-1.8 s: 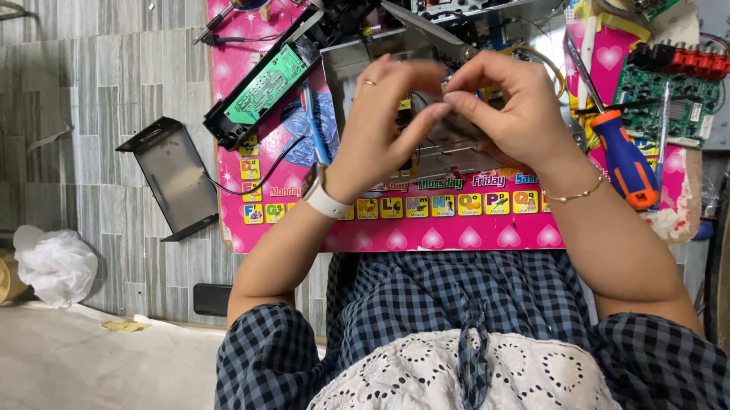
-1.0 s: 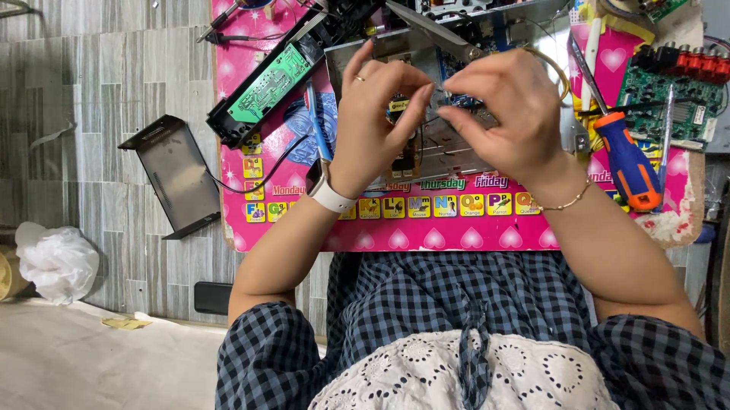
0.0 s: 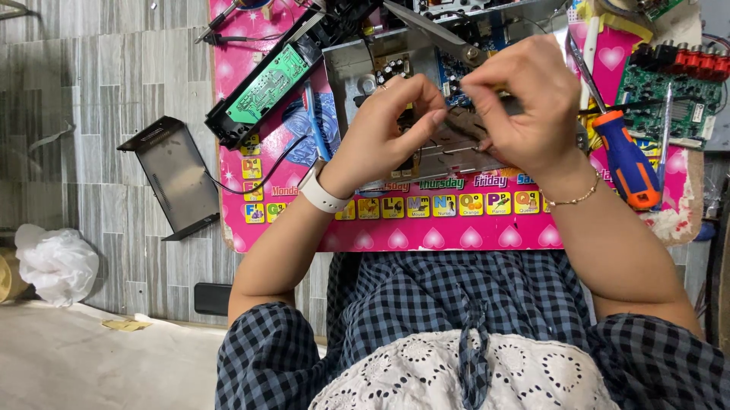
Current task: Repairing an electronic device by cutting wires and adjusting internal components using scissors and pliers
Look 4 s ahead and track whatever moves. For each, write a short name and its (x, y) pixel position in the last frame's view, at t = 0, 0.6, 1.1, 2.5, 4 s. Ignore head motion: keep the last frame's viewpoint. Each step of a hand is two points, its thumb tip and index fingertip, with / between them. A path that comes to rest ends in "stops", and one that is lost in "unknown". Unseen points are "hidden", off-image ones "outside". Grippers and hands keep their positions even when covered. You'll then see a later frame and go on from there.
short thin wire: (454, 100) (367, 39) (439, 97) (421, 98) (420, 93)
left hand: (439, 120)/(435, 116) (352, 36)/(359, 38) (442, 114)/(451, 90) (408, 75)/(412, 80) (412, 80)/(409, 89)
right hand: (473, 84)/(473, 86) (534, 36)/(537, 44) (447, 93)/(449, 98) (518, 32)/(521, 40) (483, 101)/(496, 66)

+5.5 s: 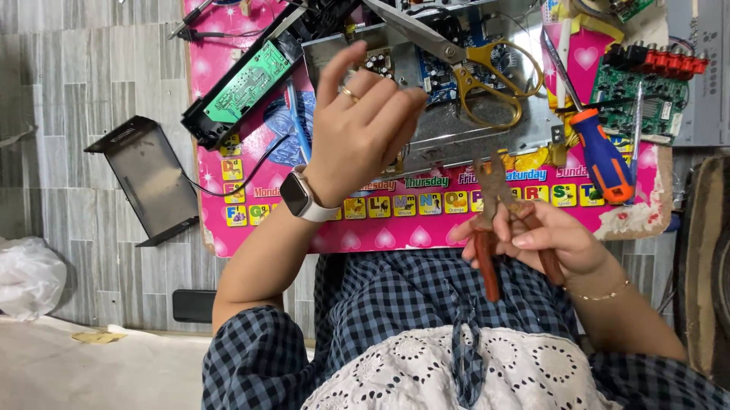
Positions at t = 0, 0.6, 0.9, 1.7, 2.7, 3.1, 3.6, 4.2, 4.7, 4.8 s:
rusty pliers with red-orange handles: (502, 216) (508, 209) (513, 202) (548, 162) (534, 162) (512, 157) (514, 163) (458, 284) (490, 238) (541, 201)
short thin wire: hidden (463, 129) (461, 130) (459, 125) (468, 134) (461, 143) (451, 113) hidden hidden hidden
left hand: (419, 90)/(417, 95) (439, 110)/(440, 108) (437, 105)/(436, 110) (436, 118)/(436, 122) (454, 141)/(457, 142) (470, 160)/(456, 149) (433, 110)/(436, 114) (392, 80)/(409, 84) (413, 93)/(421, 102) (426, 111)/(429, 118)
right hand: (522, 246)/(507, 243) (532, 219)/(523, 227) (547, 191)/(522, 216) (528, 167)/(569, 138) (517, 171)/(549, 135) (494, 179)/(523, 134) (525, 173)/(504, 154) (469, 307)/(429, 289) (489, 274)/(464, 261) (496, 245)/(495, 239)

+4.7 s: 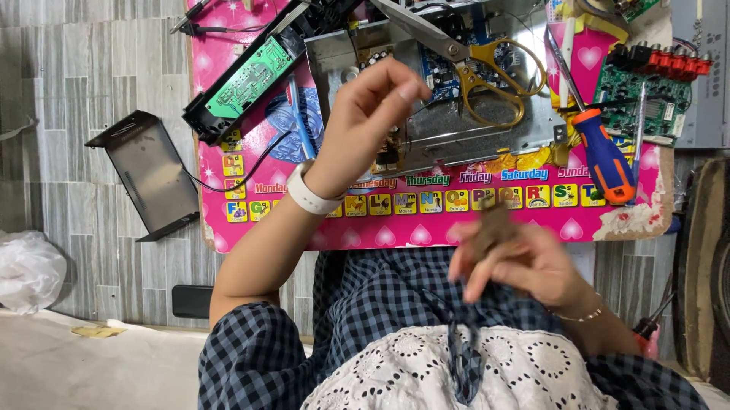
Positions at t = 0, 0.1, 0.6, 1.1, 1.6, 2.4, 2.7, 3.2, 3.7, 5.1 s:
rusty pliers with red-orange handles: (490, 237) (541, 200) (572, 104) (562, 116) (541, 120) (553, 132) (497, 206) (493, 210) (507, 222) (510, 217)
short thin wire: hidden hidden (479, 161) (474, 169) (475, 169) (488, 135) (488, 135) (487, 135) (487, 158) (479, 158)
left hand: (414, 90)/(422, 99) (426, 109)/(429, 115) (453, 164)/(445, 171) (458, 171)/(451, 185) (465, 170)/(466, 186) (458, 141)/(470, 135) (443, 132)/(455, 117) (458, 149)/(469, 134) stops
right hand: (489, 273)/(463, 259) (496, 244)/(495, 238) (488, 169)/(553, 83) (478, 180)/(544, 97) (474, 174)/(534, 109) (541, 157)/(535, 113) (505, 226)/(481, 190) (507, 228)/(474, 196) (528, 231)/(482, 208) (518, 227)/(483, 202)

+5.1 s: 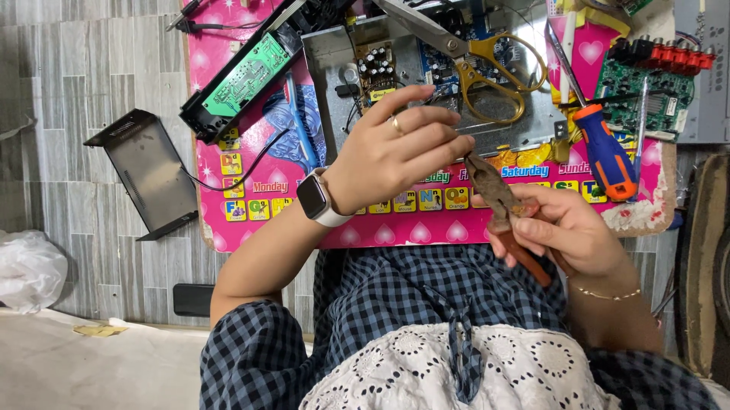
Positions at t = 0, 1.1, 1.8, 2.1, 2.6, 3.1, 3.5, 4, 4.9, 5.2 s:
rusty pliers with red-orange handles: (510, 214) (531, 190) (534, 186) (534, 189) (533, 190) (555, 194) (501, 227) (506, 220) (539, 226) (544, 216)
short thin wire: (479, 155) (464, 159) (464, 160) (468, 159) (475, 157) (477, 136) (481, 150) (488, 156) (494, 174) (488, 174)
left hand: (457, 148)/(470, 134) (443, 145)/(439, 156) (480, 150)/(493, 126) (478, 151)/(492, 141) (470, 148)/(472, 139) (458, 142)/(458, 142) (463, 147)/(466, 142) (468, 155)/(475, 148) (473, 173)/(480, 165) (471, 176)/(473, 167)
right hand: (518, 224)/(484, 199) (535, 197)/(525, 156) (538, 194)/(531, 156) (536, 201)/(531, 156) (540, 201)/(531, 161) (540, 216)/(534, 188) (518, 241)/(470, 212) (530, 230)/(481, 204) (572, 232)/(537, 203) (543, 251)/(521, 201)

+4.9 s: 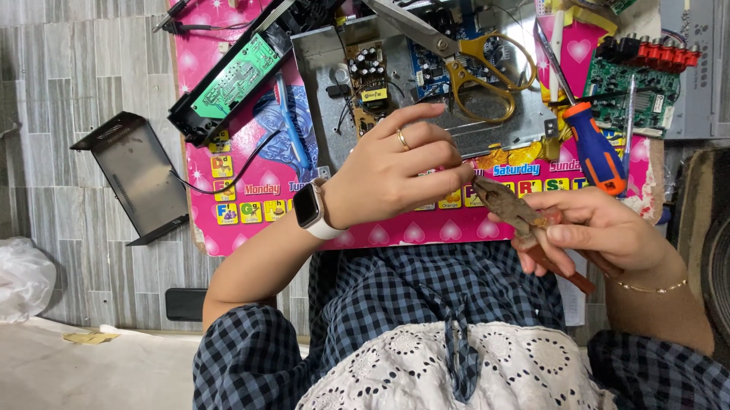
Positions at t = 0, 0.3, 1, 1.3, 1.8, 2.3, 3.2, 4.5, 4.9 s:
rusty pliers with red-orange handles: (527, 224) (532, 213) (516, 208) (509, 198) (463, 135) stops
short thin wire: (480, 173) (474, 173) (468, 172) (467, 159) (466, 136) (448, 121) (443, 120) (434, 131) (428, 141)
left hand: (460, 173)/(467, 164) (458, 175)/(460, 167) (454, 177)/(452, 180) (437, 144)/(439, 145) (449, 138)/(445, 138) (438, 128)/(435, 125) (431, 120)/(430, 124) (430, 134)/(422, 136) (413, 145)/(410, 149)
right hand: (559, 229)/(524, 201) (532, 248)/(510, 199) (511, 225)/(509, 207) (516, 216)/(497, 203) (489, 137)/(479, 124) (460, 121)/(462, 118) (451, 121)/(447, 116) (447, 139)/(439, 132) (441, 122)/(436, 124)

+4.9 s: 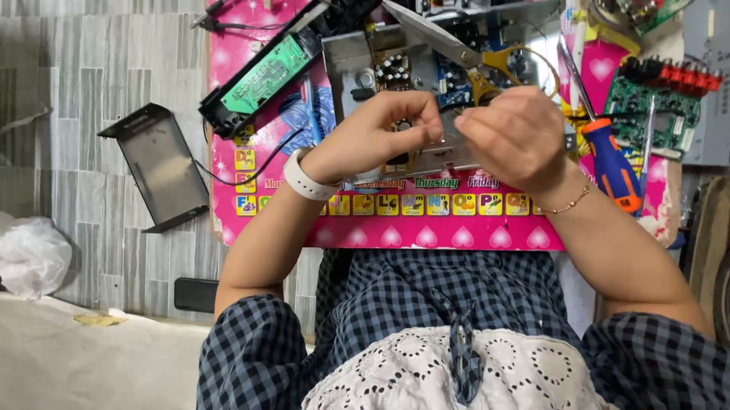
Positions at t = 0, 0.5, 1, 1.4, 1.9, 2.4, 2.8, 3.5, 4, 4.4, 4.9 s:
short thin wire: (448, 134) (449, 117) (448, 134) (455, 113) (462, 123) (460, 119) (464, 142) (465, 136) (459, 114) (458, 121) (455, 121)
left hand: (433, 138)/(430, 142) (436, 122)/(436, 113) (435, 139)/(437, 147) (445, 122)/(444, 116) (449, 138)/(449, 141) (452, 125)/(448, 130) (454, 140)/(452, 152) (458, 137)/(458, 145) (445, 121)/(443, 131) (452, 126)/(449, 123) (443, 123)/(441, 125)
right hand: (462, 117)/(458, 118) (459, 120)/(455, 122) (463, 125)/(456, 128) (459, 123)/(459, 126) (471, 129)/(465, 113) (467, 111)/(465, 114) (472, 130)/(476, 136) (473, 122)/(469, 125) (473, 117)/(486, 84) (463, 132)/(462, 110) (462, 121)/(460, 127)

